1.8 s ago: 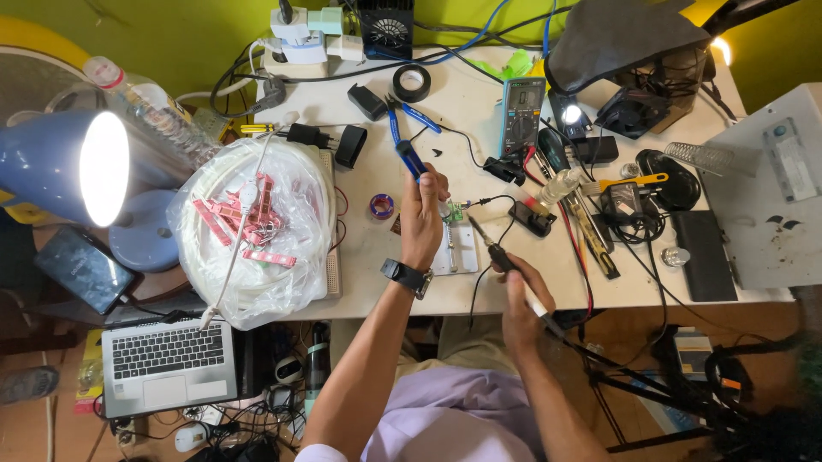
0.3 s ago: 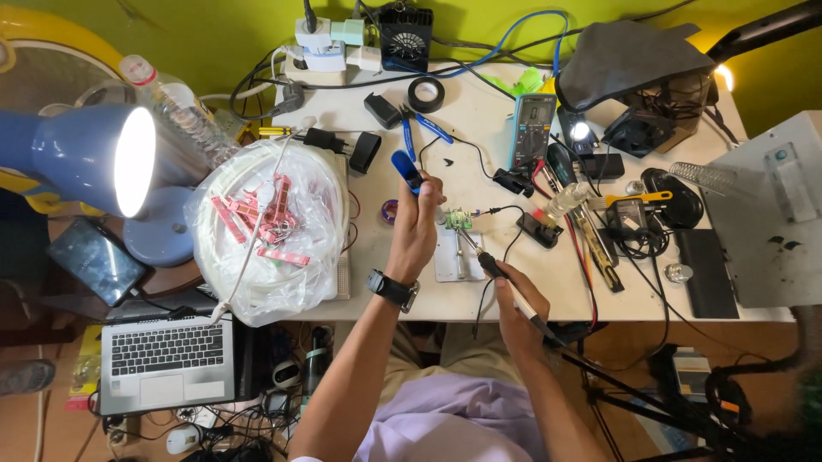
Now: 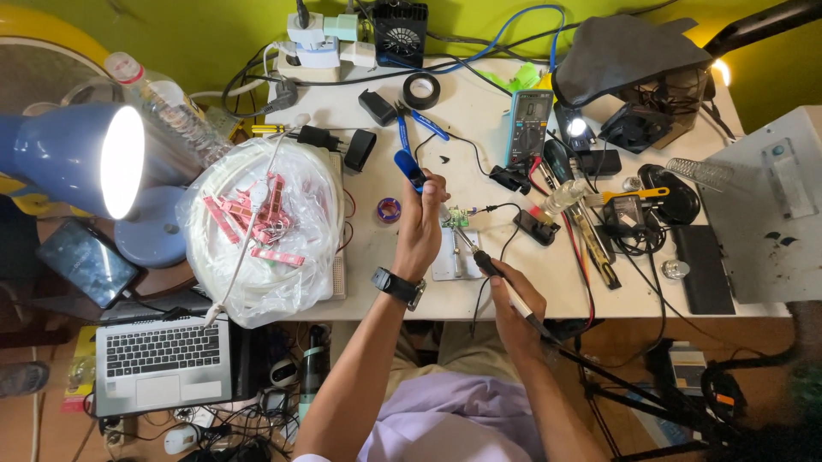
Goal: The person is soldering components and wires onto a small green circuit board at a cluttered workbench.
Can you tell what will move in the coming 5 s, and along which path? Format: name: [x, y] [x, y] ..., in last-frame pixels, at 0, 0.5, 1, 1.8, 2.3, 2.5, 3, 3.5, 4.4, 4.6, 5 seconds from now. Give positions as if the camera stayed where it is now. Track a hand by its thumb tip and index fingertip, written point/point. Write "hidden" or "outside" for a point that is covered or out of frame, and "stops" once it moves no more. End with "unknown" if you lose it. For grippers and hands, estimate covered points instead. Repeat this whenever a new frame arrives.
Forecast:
soldering iron: [498, 277] [498, 277] [523, 272] [520, 277] [538, 274] [595, 279] [798, 251] [771, 191] [744, 188] stops
blue desoldering pump: [416, 180] [428, 179] [444, 175] [368, 166] [398, 190] [409, 196] [418, 199] stops
left hand: [428, 185]/[442, 190] [438, 184]/[449, 190] [451, 180]/[460, 188] [368, 162]/[384, 195] [411, 204]/[406, 191] [410, 207]/[400, 187] [539, 200]/[535, 185] [628, 222]/[632, 217] [432, 213]/[440, 194] [442, 237]/[447, 202] [446, 229]/[448, 204]
right hand: [495, 277]/[491, 261] [494, 277]/[491, 262] [529, 275]/[524, 260] [525, 277]/[520, 261] [547, 278]/[543, 271] [607, 284]/[605, 280] outside/[805, 250] [787, 177]/[760, 185] [651, 219]/[660, 207] [483, 243]/[483, 230] [467, 229]/[474, 218]

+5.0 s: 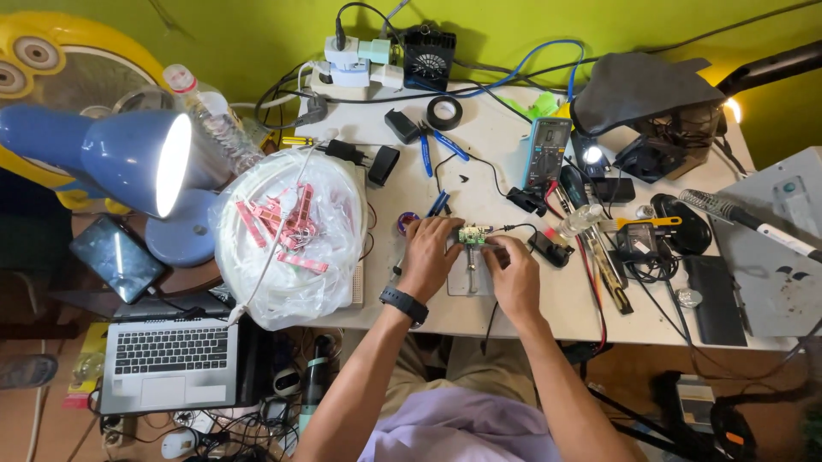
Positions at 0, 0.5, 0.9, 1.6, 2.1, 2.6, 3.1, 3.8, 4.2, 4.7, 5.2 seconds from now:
small green circuit board: [471, 235] [473, 234] [472, 235] [480, 234] [481, 221] [477, 219] [476, 227] [485, 231] [489, 238] [495, 243] [495, 250]
circuit board holder with white base: [470, 271] [470, 271] [470, 271] [476, 271] [476, 251] [473, 248] [473, 263] [480, 269] [485, 277] [489, 284] [497, 330]
thin black cable: [493, 313] [493, 313] [493, 313] [495, 313] [493, 290] [489, 285] [487, 306] [524, 319] [517, 296] [527, 306] [536, 302]
left hand: [460, 247]/[463, 222] [460, 247]/[462, 222] [462, 249]/[462, 225] [471, 244]/[474, 223] [468, 230]/[464, 211] [465, 233]/[462, 209] [463, 235]/[470, 213] [472, 241]/[476, 216] [474, 246]/[476, 218] [478, 251]/[482, 224] [469, 260]/[475, 240]
right hand: [482, 247]/[489, 237] [481, 246]/[490, 235] [483, 247]/[489, 236] [495, 244]/[494, 234] [512, 241]/[508, 219] [509, 238]/[505, 218] [505, 248]/[497, 232] [509, 245]/[525, 212] [518, 238]/[517, 224] [518, 240]/[521, 227] [522, 250]/[529, 247]

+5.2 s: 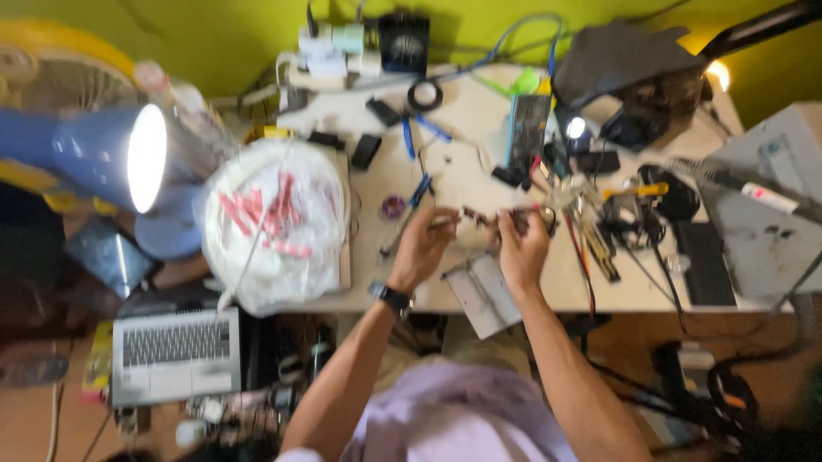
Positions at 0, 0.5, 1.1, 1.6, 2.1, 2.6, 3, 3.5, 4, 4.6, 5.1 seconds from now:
small green circuit board: [477, 217] [479, 196] [479, 200] [474, 203] [472, 200] [468, 198] [472, 214] stops
circuit board holder with white base: [482, 295] [472, 294] [463, 245] stops
thin black cable: [515, 265] [524, 261] hidden hidden [506, 290] [504, 287] [502, 284] [501, 284] [496, 283] [485, 280] [486, 279]
left hand: [451, 228]/[456, 208] [466, 260]/[464, 234] [448, 213]/[454, 209] [460, 200]/[465, 193] [454, 196]/[451, 181] [462, 201]/[460, 194] [468, 209]/[467, 201] [460, 211]/[461, 207] [460, 214]/[467, 204] [456, 205]/[463, 202] [459, 206]/[465, 206]
right hand: [503, 215]/[511, 212] [489, 203]/[494, 204] [507, 192]/[510, 191] [500, 192]/[502, 191] [494, 194]/[497, 191] [491, 204]/[489, 192] [484, 224]/[490, 193] [468, 235]/[484, 193] [459, 238]/[476, 192] [466, 226]/[470, 189] [466, 231]/[469, 194]

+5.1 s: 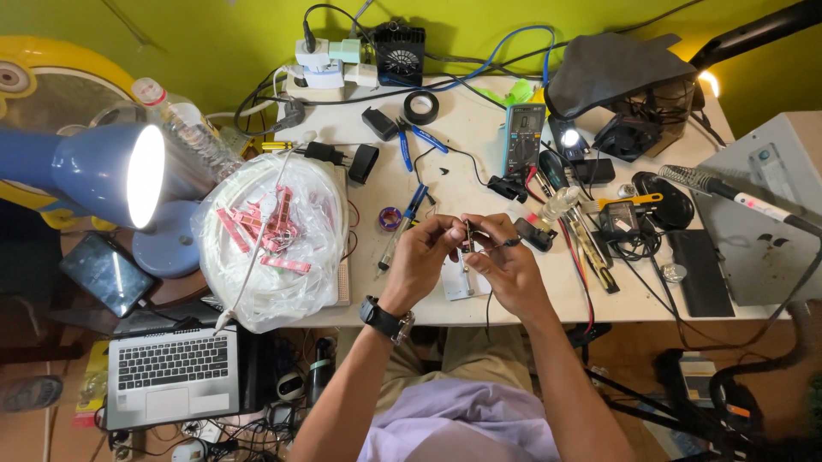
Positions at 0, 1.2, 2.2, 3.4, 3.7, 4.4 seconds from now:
small green circuit board: [469, 237] [470, 248] [470, 243] [485, 240] [480, 240] [503, 228]
thin black cable: [488, 304] [490, 307] [490, 304] [502, 309] [500, 307] [503, 289]
left hand: [460, 231]/[465, 230] [460, 243]/[465, 242] [456, 236]/[464, 237] [454, 244]/[463, 231] [456, 247]/[456, 228] [462, 247]/[459, 226]
right hand: [467, 256]/[469, 219] [463, 271]/[464, 226] [465, 265]/[464, 219] [466, 265]/[481, 220] [469, 270]/[482, 219] [510, 252]/[501, 217]

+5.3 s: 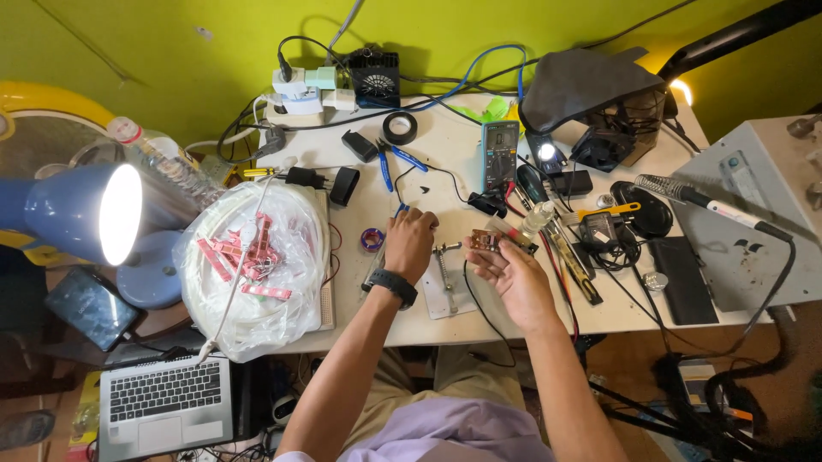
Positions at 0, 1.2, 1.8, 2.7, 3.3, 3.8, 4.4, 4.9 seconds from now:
small green circuit board: [485, 241] [462, 244] [461, 247] [460, 246] [456, 249] [458, 251] [459, 244] [454, 251]
thin black cable: [480, 308] [482, 310] [465, 322] [433, 314] [434, 332] [432, 336] [429, 338] [418, 341]
left hand: [429, 228]/[433, 225] [451, 253]/[452, 239] [450, 253]/[449, 242] [446, 254]/[445, 242] [452, 250]/[445, 244] [456, 256]/[447, 244] [442, 253]/[441, 241] [432, 259]/[436, 248]
right hand: [501, 240]/[489, 241] [465, 263]/[472, 242] [470, 253]/[485, 235] [462, 263]/[477, 233] [470, 255]/[472, 246] [472, 256]/[456, 252] [464, 264]/[472, 236] [461, 269]/[467, 237]

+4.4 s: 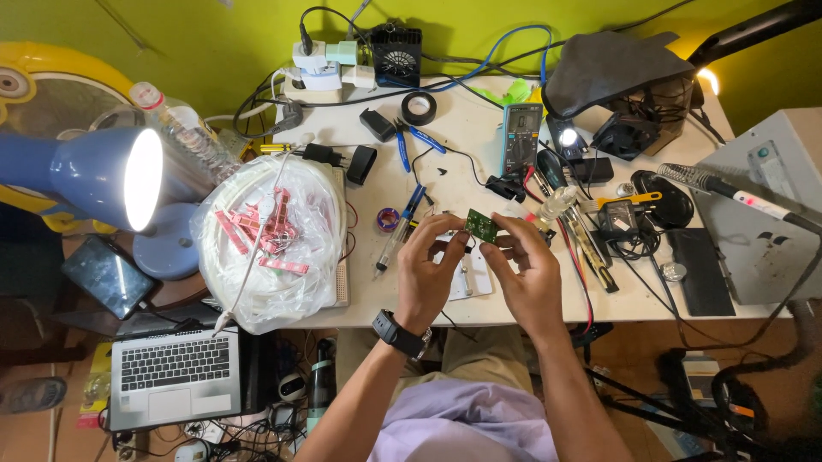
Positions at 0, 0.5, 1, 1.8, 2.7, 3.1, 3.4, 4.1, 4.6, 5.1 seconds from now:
small green circuit board: [482, 226] [475, 233] [476, 234] [468, 234] [482, 230] [470, 232] [459, 234] stops
thin black cable: [448, 318] [436, 321] [435, 321] [420, 318] [461, 341] [462, 343] [462, 344] stops
left hand: [463, 235]/[464, 222] [452, 241]/[456, 230] [457, 246]/[463, 233] [448, 243]/[440, 226] [482, 283]/[454, 239] [476, 281]/[456, 245] [475, 282]/[459, 245] [481, 301]/[460, 250] stops
right hand: [487, 246]/[495, 218] [483, 251]/[489, 220] [481, 251]/[491, 218] [476, 249]/[479, 222] [486, 246]/[485, 221] [477, 244]/[477, 222] [468, 245]/[465, 223] [474, 248]/[471, 229] stops

